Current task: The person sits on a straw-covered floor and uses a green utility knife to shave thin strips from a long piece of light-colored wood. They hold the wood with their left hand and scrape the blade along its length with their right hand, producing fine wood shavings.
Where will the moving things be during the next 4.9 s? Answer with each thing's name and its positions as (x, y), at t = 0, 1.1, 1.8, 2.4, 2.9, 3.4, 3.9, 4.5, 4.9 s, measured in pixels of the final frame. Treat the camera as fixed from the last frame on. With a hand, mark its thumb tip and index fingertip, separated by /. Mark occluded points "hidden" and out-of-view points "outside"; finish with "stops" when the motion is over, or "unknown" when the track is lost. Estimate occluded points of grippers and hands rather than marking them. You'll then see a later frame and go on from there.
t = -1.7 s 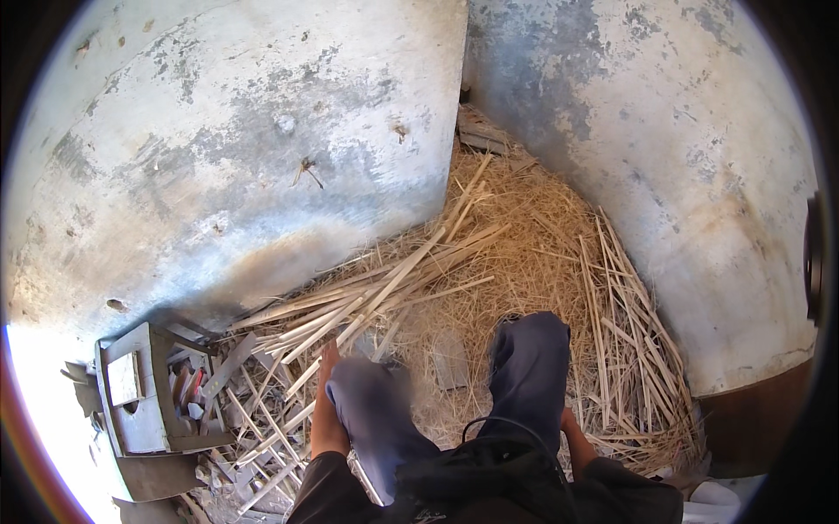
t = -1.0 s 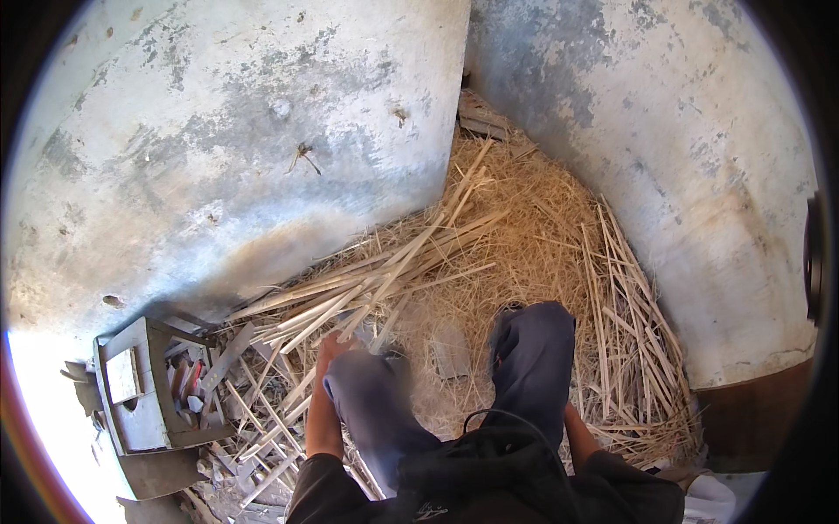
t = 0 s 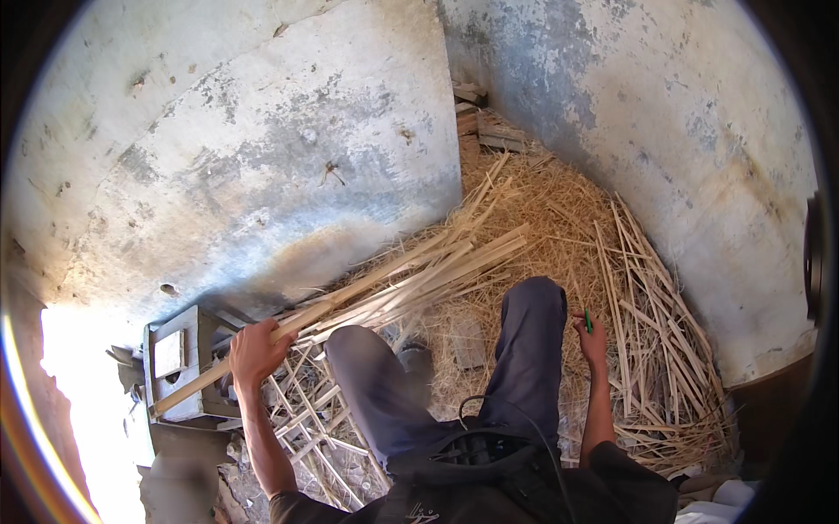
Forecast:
long split bamboo strip: (321, 309) (333, 358) (420, 283) (502, 266) (471, 219) (438, 207) (421, 224) (321, 301) (278, 264)
green utility knife: (589, 322) (559, 328) (608, 279) (552, 258) (496, 273) (463, 297) (503, 281) (471, 291) (463, 295)
left hand: (296, 336)/(278, 332) (297, 391)/(282, 382) (373, 388)/(357, 386) (431, 386)/(413, 367) (420, 343)/(430, 360) (401, 337)/(412, 355) (359, 327)/(358, 328) (307, 312)/(308, 306) (329, 277)/(314, 254)
right hand: (578, 322)/(576, 316) (552, 329)/(551, 320) (584, 274)/(578, 257) (501, 269)/(496, 248) (472, 276)/(467, 260) (453, 311)/(456, 286) (472, 277)/(475, 249) (460, 283)/(458, 250) (455, 299)/(447, 280)

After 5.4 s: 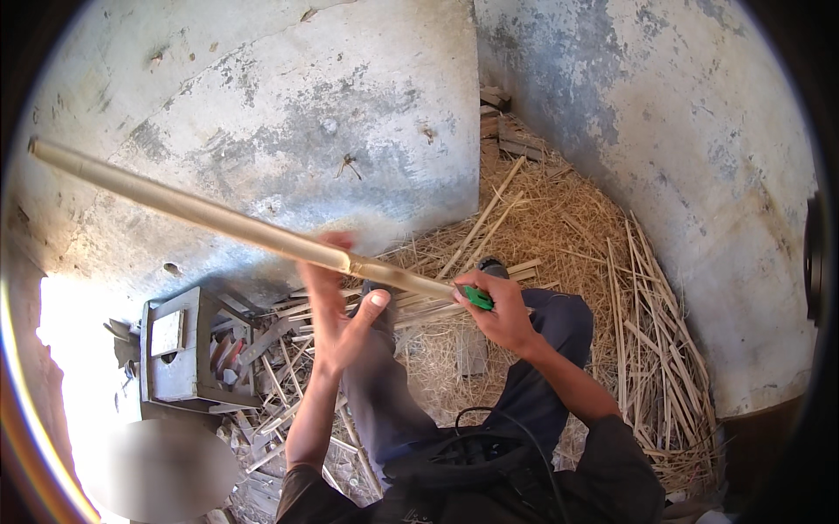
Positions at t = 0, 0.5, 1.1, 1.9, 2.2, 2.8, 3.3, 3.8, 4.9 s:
long split bamboo strip: (282, 242) (226, 187) (419, 220) (456, 271) (463, 275) (444, 238) (431, 214) stops
green utility knife: (476, 297) (493, 287) (522, 266) (525, 252) (537, 240) (486, 273) (440, 323) (438, 325) (432, 324)
left hand: (377, 286)/(340, 250) (266, 182)/(268, 162) (353, 324)/(363, 323) (354, 359)/(372, 377) (374, 359)/(383, 387) (394, 357)/(402, 366) (398, 332)/(409, 351) (390, 325)/(412, 344) (420, 337)/(420, 332)
right hand: (459, 300)/(454, 285) (472, 283)/(468, 260) (495, 257)/(502, 214) (486, 249)/(484, 246) (499, 237)/(497, 236) (479, 281)/(474, 265) (431, 337)/(436, 313) (429, 340)/(433, 315) (423, 338)/(431, 311)

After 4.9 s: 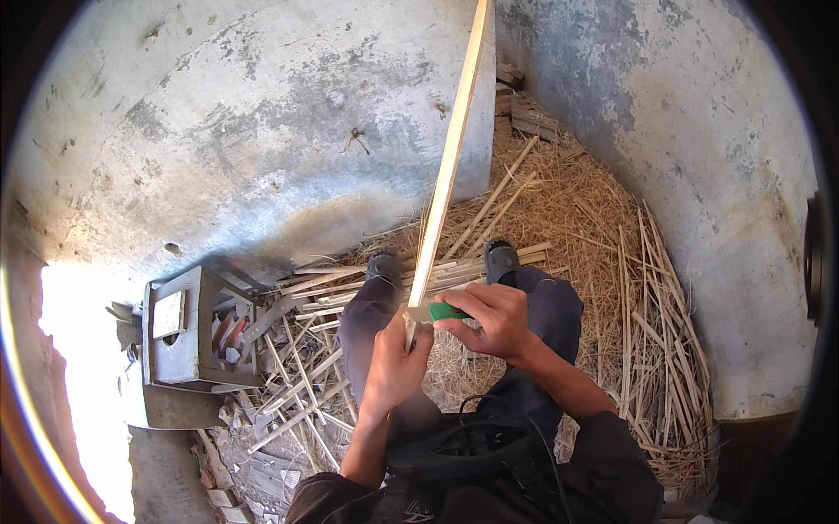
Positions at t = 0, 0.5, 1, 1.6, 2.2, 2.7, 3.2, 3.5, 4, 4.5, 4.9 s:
long split bamboo strip: (443, 191) (443, 188) (489, 225) (440, 189) (449, 191) (449, 187) (491, 222) (455, 213) (458, 197) (465, 193) (466, 204)
green utility knife: (443, 312) (445, 307) (536, 224) (445, 317) (446, 312) (447, 309) (535, 225) (533, 244) (454, 321) stops
left hand: (429, 325)/(429, 319) (423, 328)/(422, 313) (429, 358)/(420, 355) (414, 330)/(395, 328) (429, 327)/(410, 325) (429, 333)/(410, 326) (438, 362)/(418, 353) (427, 357)/(404, 353) (422, 344)/(402, 338) (427, 344)/(406, 339) (429, 349)/(409, 343)
right hand: (432, 326)/(442, 298) (433, 322)/(444, 295) (516, 224)/(523, 219) (436, 332)/(448, 308) (434, 325)/(446, 300) (437, 321)/(451, 297) (509, 235)/(517, 231) (517, 240)/(522, 239) (441, 335)/(455, 311) (443, 333)/(454, 310) (446, 329)/(461, 306)

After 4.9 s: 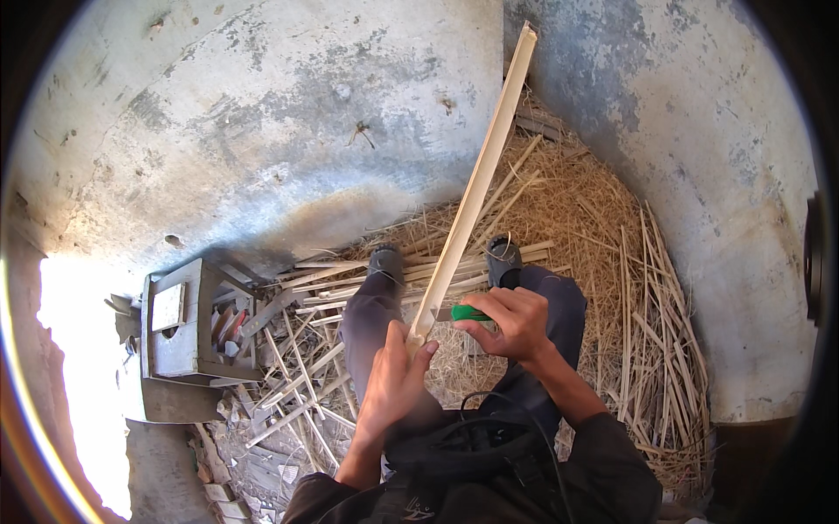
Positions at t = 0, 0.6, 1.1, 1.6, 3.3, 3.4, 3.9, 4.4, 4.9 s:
long split bamboo strip: (473, 199) (477, 213) (458, 227) (493, 224) (476, 197) (476, 197) (477, 195) (476, 202) (482, 208)
green utility knife: (464, 313) (493, 283) (556, 235) (516, 263) (466, 324) (465, 324) (466, 327) (466, 322) (482, 305)
left hand: (433, 345)/(413, 339) (431, 364)/(413, 364) (422, 375)/(405, 373) (429, 361)/(420, 361) (425, 335)/(434, 349) (425, 335)/(435, 348) (427, 333)/(437, 352) (423, 336)/(439, 352) (427, 345)/(436, 368)
right hand: (452, 325)/(467, 302) (483, 284)/(497, 269) (543, 242)/(532, 237) (475, 278)/(466, 271) (452, 340)/(451, 296) (452, 340)/(451, 295) (453, 341)/(455, 292) (456, 336)/(464, 291) (482, 298)/(495, 264)

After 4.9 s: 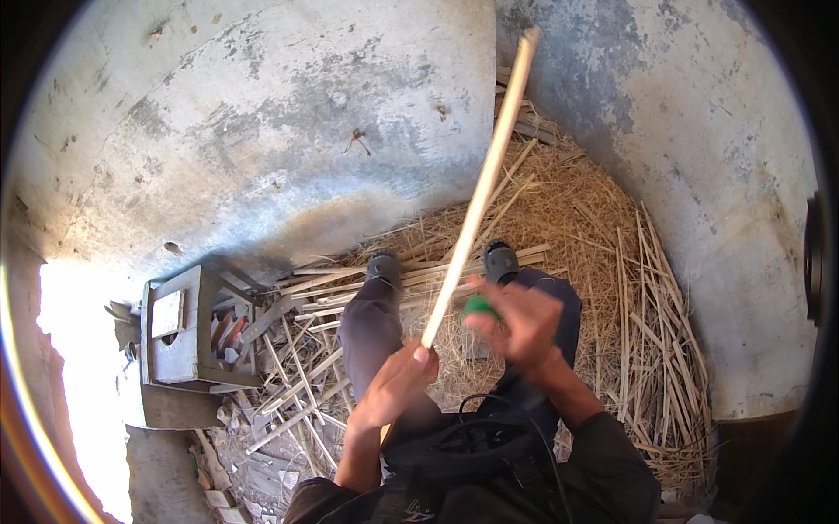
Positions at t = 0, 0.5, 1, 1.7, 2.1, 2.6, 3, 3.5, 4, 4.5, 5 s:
long split bamboo strip: (476, 212) (465, 213) (486, 204) (490, 209) (510, 248) (467, 234) (490, 236) (473, 238) (481, 220) stops
green utility knife: (477, 307) (494, 303) (470, 318) (479, 314) (558, 234) (513, 282) (519, 272) (511, 290) (478, 313) stops
left hand: (423, 347)/(433, 370) (418, 350)/(424, 365) (432, 350)/(424, 358) (434, 350)/(426, 357) (437, 377)/(428, 383) (427, 365)/(422, 377) (440, 362)/(430, 366) (446, 341)/(450, 345) (437, 338)/(442, 343) (428, 336)/(434, 351) (426, 337)/(430, 352)
right hand: (477, 300)/(489, 267) (480, 307)/(485, 287) (454, 332)/(462, 304) (465, 325)/(477, 293) (545, 231)/(549, 222) (494, 285)/(493, 266) (476, 285)/(472, 279) (477, 298)/(475, 280) (461, 326)/(471, 301) stops

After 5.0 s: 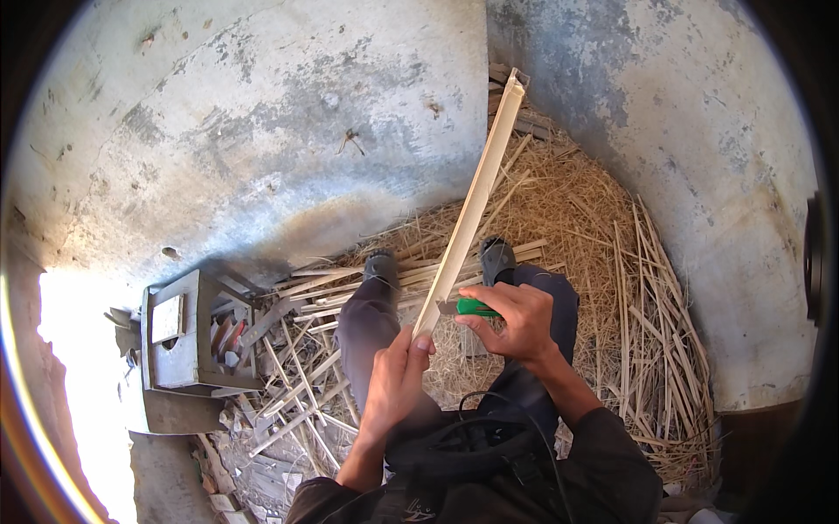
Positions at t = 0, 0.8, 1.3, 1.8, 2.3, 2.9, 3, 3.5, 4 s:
long split bamboo strip: (469, 219) (464, 230) (480, 249) (455, 258) (456, 233) (457, 229) (457, 229) (532, 318) (453, 224)
green utility knife: (471, 307) (478, 298) (528, 250) (513, 246) (466, 313) (466, 310) (466, 309) (542, 237) (478, 320)
left hand: (422, 335)/(427, 350) (419, 343)/(423, 359) (422, 364)/(424, 379) (412, 363)/(417, 388) (414, 341)/(422, 371) (416, 337)/(422, 373) (416, 338)/(422, 373) (442, 386)/(439, 402) (414, 349)/(416, 367)
right hand: (456, 318)/(467, 293) (462, 307)/(471, 284) (508, 252)/(516, 240) (513, 250)/(506, 247) (453, 328)/(463, 303) (451, 322)/(463, 298) (453, 319)/(465, 296) (527, 237)/(529, 233) (460, 330)/(472, 308)

